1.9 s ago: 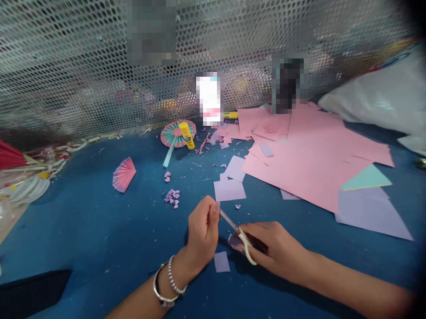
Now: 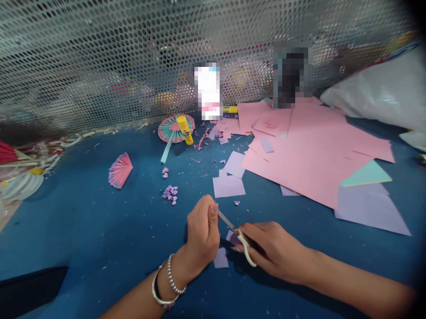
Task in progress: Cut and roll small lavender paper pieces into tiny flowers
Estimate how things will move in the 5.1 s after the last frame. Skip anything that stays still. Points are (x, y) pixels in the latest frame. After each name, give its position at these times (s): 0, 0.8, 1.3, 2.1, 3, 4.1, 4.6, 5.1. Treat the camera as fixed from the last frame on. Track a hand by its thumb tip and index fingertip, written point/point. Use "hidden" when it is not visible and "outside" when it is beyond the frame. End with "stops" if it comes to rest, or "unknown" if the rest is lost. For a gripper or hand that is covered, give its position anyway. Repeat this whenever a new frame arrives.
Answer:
white-handled scissors: (238, 233) (249, 213) (251, 188) (240, 187) stops
tiny folded lavender paper piece: (217, 211) (217, 210) (218, 213) (227, 211) (234, 209) (236, 207) (232, 206) (232, 210)
left hand: (213, 206)/(217, 221) (211, 199)/(214, 216) (210, 202)/(215, 218) (221, 209)/(224, 216) (230, 213)/(239, 201) (232, 214)/(239, 203) (228, 207)/(228, 209) (232, 212)/(227, 230)
right hand: (242, 244)/(247, 251) (242, 227)/(245, 228) (256, 203)/(247, 176) (232, 221)/(236, 226) (237, 207)/(238, 219) (237, 206)/(242, 222) (236, 212)/(248, 226) (232, 217)/(246, 230)

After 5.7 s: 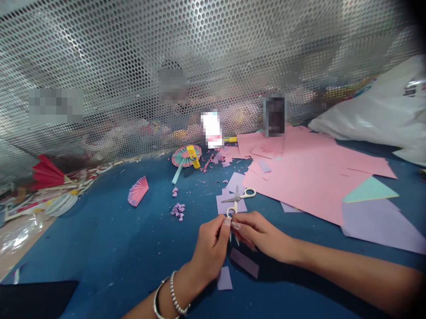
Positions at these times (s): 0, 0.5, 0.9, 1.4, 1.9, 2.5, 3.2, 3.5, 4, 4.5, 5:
left hand: (228, 221)/(227, 239) (227, 222)/(228, 242) (231, 222)/(230, 239) (231, 226)/(233, 238) (222, 223)/(224, 238) (229, 224)/(234, 243) (229, 225)/(234, 244) (230, 227)/(233, 244) (231, 227)/(230, 244) (233, 232)/(232, 244) (230, 225)/(233, 239)
right hand: (231, 223)/(243, 241) (233, 223)/(245, 241) (237, 227)/(245, 242) (236, 224)/(248, 243) (238, 223)/(248, 241) (233, 225)/(242, 250) (232, 225)/(243, 249) (232, 226)/(245, 250) (233, 226)/(248, 251) (234, 229)/(247, 249) (239, 224)/(247, 243)

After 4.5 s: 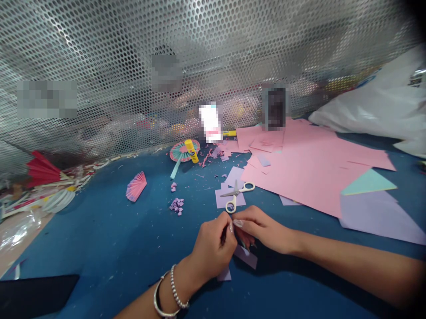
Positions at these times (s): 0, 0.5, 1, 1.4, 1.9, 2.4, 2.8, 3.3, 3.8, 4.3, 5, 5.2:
tiny folded lavender paper piece: (233, 221) (233, 216) (236, 210) (229, 207) (228, 206) (234, 207) stops
left hand: (232, 226)/(231, 237) (229, 219)/(232, 232) (232, 212)/(236, 213) (226, 208)/(228, 214) (225, 208)/(231, 208) (232, 211)/(236, 205) (229, 206)/(234, 205) (228, 207)/(234, 208) (233, 211)/(238, 213) (230, 207)/(235, 211) (228, 206)/(232, 207) (232, 210)/(233, 206)
right hand: (232, 222)/(245, 242) (238, 218)/(246, 236) (244, 216)/(245, 225) (241, 212)/(235, 205) (238, 206)/(233, 209) (237, 206)/(236, 205) (244, 202)/(237, 201) (235, 212)/(235, 207) (235, 209)/(234, 207) (245, 205)/(238, 204) stops

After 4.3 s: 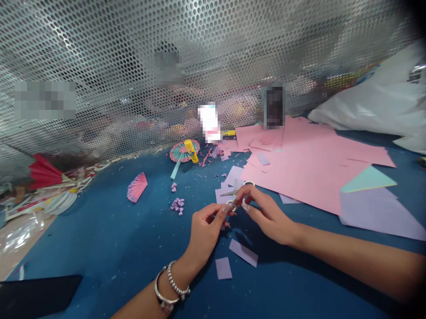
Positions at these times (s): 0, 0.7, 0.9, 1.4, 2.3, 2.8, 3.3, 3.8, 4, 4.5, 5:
left hand: (230, 207)/(235, 210) (228, 205)/(232, 207) (232, 209)/(233, 205) (232, 209)/(234, 203) (228, 208)/(232, 199) (230, 209)/(227, 196) (228, 210)/(230, 203) (227, 208)/(223, 196) (227, 208)/(228, 201) (225, 206)/(231, 207) (225, 205)/(230, 204)
right hand: (245, 204)/(238, 203) (244, 204)/(238, 203) (244, 206)/(236, 202) (246, 209)/(233, 205) (239, 205)/(232, 205) stops

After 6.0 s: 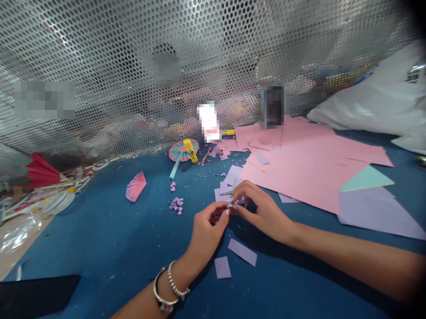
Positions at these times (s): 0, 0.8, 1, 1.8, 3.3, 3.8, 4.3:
right hand: (237, 204)/(235, 204) (238, 205)/(234, 206) (237, 205)/(234, 206) (236, 206)/(235, 207) (239, 206)/(234, 207) (239, 208)/(233, 211) (238, 210)/(229, 211)

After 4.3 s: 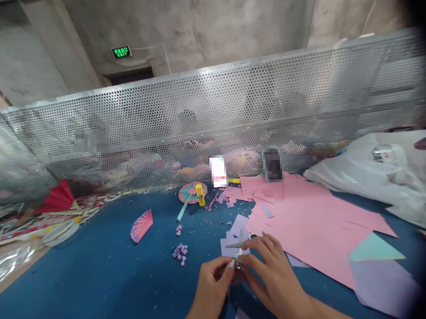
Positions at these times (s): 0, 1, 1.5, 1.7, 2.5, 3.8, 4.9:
tiny folded lavender paper piece: (236, 263) (236, 264) (238, 267) (239, 267) (241, 268) (242, 268) (244, 260)
left hand: (238, 260)/(245, 268) (234, 264)/(240, 261) (235, 268)/(241, 264) (236, 269)/(242, 263) (238, 273)/(244, 265) (239, 270)/(244, 270) (228, 253)/(223, 269)
right hand: (247, 264)/(239, 264) (250, 277)/(246, 271) (249, 270)/(243, 264) (247, 272)/(246, 271) (249, 274)/(251, 275) (250, 270)/(250, 275) (245, 257)/(260, 275)

